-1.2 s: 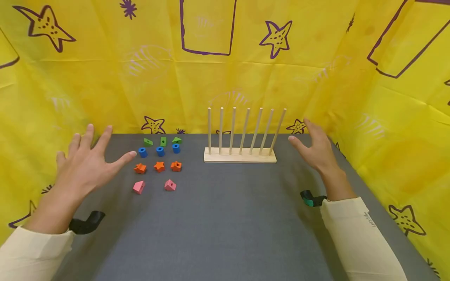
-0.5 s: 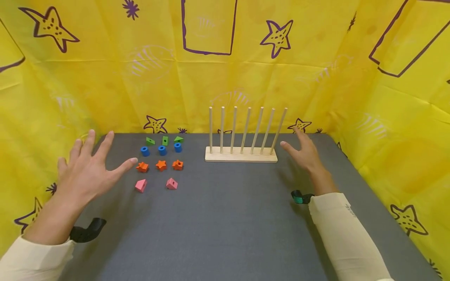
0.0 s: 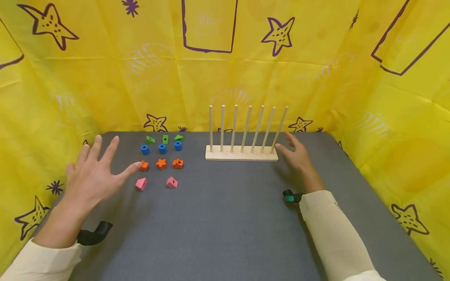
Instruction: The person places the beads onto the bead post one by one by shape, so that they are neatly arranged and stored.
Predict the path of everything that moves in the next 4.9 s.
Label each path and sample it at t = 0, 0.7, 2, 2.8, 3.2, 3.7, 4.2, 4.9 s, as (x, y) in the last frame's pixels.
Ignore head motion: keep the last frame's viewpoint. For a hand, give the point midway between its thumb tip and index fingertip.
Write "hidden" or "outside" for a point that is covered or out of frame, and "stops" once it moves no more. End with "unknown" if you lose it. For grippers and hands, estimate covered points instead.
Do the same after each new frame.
pink triangular bead: (141, 184) (141, 184) (141, 184) (142, 183) (144, 184) (143, 184) (143, 174) (181, 140)
left hand: (121, 150) (129, 158) (132, 172) (138, 180) (142, 185) (137, 185) (139, 176) (177, 142)
right hand: (280, 137) (274, 142) (269, 150) (268, 150) (269, 150) (269, 152) stops

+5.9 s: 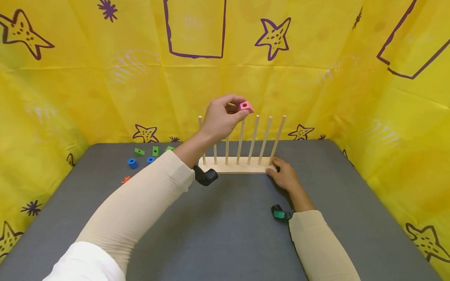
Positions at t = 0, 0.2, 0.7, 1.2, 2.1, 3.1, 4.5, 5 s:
pink triangular bead: (246, 107) (257, 104) (277, 103) (287, 108) (283, 120) (279, 131) (271, 158) (271, 160)
left hand: (245, 107) (257, 104) (278, 102) (288, 107) (285, 118) (280, 130) (270, 158) (268, 160)

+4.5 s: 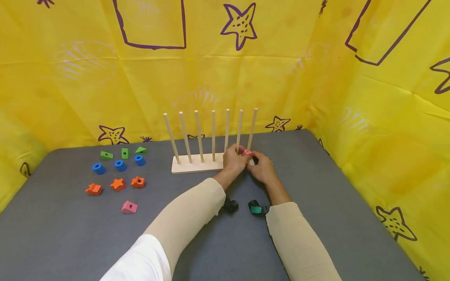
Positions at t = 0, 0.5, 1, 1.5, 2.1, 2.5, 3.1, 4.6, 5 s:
pink triangular bead: (129, 208) (129, 208) (129, 208) (129, 208) (129, 208) (129, 208) (129, 208) (115, 187) (146, 163)
left hand: (246, 154) (244, 155) (236, 153) (198, 148) (150, 163) (129, 176) (116, 191) (116, 186) (146, 162)

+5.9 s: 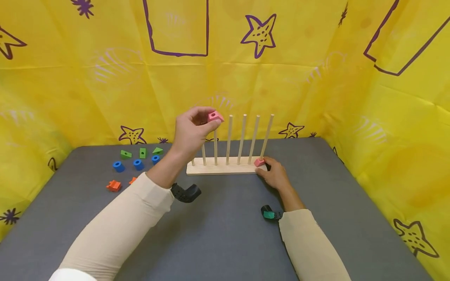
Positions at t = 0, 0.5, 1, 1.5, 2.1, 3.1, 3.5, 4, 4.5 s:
pink triangular bead: (216, 117) (241, 106) (260, 104) (274, 106) (273, 114) (266, 136) (264, 149) (262, 155) (261, 158)
left hand: (216, 117) (243, 105) (261, 103) (277, 105) (275, 111) (268, 135) (263, 148) (259, 156) (257, 158)

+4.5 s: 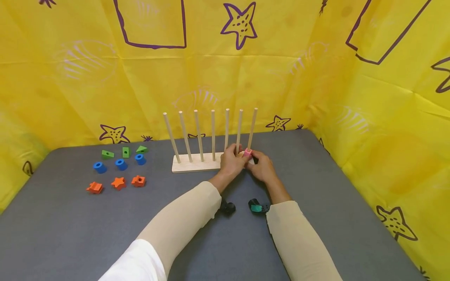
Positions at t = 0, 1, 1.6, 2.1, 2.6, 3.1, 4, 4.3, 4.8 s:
orange star bead: (139, 181) (139, 181) (139, 181) (139, 181) (139, 181) (140, 175) (150, 158) (163, 144) (191, 114)
left hand: (243, 153) (209, 154) (161, 156) (132, 159) (131, 176) (138, 174) (149, 154) (162, 144) (191, 113)

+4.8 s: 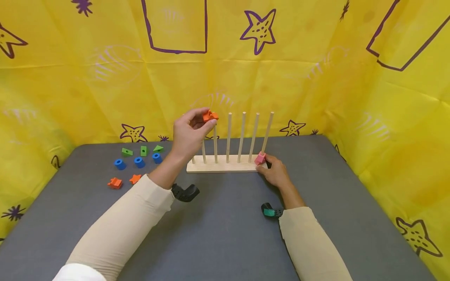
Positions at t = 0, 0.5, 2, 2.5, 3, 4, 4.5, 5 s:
orange star bead: (210, 116) (236, 101) (243, 119) (242, 130) (240, 141) (239, 155) (238, 158) (238, 160)
left hand: (210, 116) (236, 100) (243, 118) (241, 129) (239, 142) (236, 156) (233, 156) (215, 157)

